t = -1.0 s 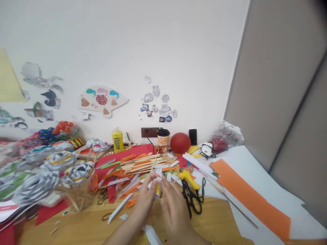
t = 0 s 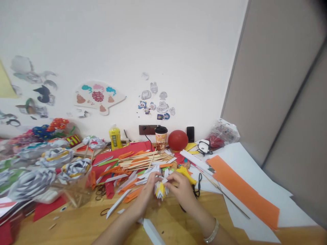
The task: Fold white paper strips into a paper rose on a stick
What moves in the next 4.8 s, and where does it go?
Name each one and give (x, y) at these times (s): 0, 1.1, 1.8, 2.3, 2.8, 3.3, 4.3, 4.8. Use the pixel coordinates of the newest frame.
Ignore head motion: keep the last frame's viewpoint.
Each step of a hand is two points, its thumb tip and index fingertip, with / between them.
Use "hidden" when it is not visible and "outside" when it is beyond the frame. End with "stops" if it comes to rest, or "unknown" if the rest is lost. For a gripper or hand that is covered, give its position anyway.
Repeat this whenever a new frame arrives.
left hand: (157, 175)/(163, 177) (163, 182)/(167, 182) (162, 185)/(165, 186) (162, 190)/(165, 185) (162, 187)/(165, 184) (163, 188)/(165, 185) (159, 183)/(163, 180) (163, 186)/(166, 182)

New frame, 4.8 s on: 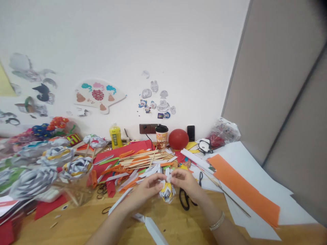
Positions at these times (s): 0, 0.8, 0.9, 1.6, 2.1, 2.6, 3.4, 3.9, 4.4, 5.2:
white and yellow paper rose: (167, 190) (166, 190) (166, 189) (164, 189) (161, 188) (161, 186) (163, 186) (164, 184) (157, 178) (157, 187)
left hand: (164, 184)/(168, 180) (167, 185)/(169, 181) (167, 185)/(168, 180) (166, 185)/(167, 181) (164, 176)/(166, 179) (161, 175)/(164, 178) (164, 177)/(166, 179) (167, 182)/(169, 176) (157, 173)/(159, 171) (158, 173)/(162, 174)
right hand: (170, 179)/(171, 178) (168, 180)/(168, 181) (168, 180)/(168, 181) (169, 181)/(168, 183) (166, 180)/(164, 180) (167, 179)/(164, 184) (168, 179)/(165, 181) (170, 178)/(166, 180) (165, 187)/(160, 172) (159, 193)/(153, 178)

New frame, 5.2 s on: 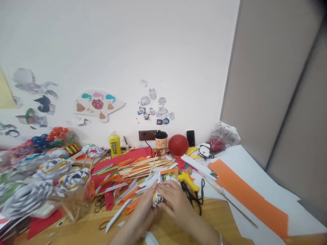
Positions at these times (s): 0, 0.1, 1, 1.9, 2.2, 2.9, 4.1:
right hand: (159, 204)/(153, 188) (159, 204)/(153, 186) (154, 206)/(151, 185) (158, 201)/(153, 186) (156, 203)/(154, 184) (158, 195)/(156, 185) (161, 195)/(159, 184)

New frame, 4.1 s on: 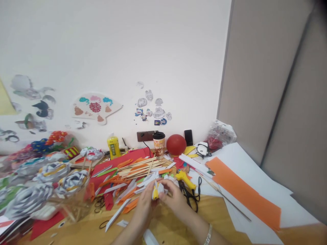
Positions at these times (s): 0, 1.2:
right hand: (158, 194)/(157, 183) (167, 181)/(165, 178)

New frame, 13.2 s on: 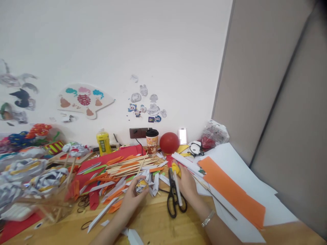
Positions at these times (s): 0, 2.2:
yellow hot glue gun: (177, 171) (173, 186)
left hand: (148, 188)/(146, 178) (147, 196)/(148, 182)

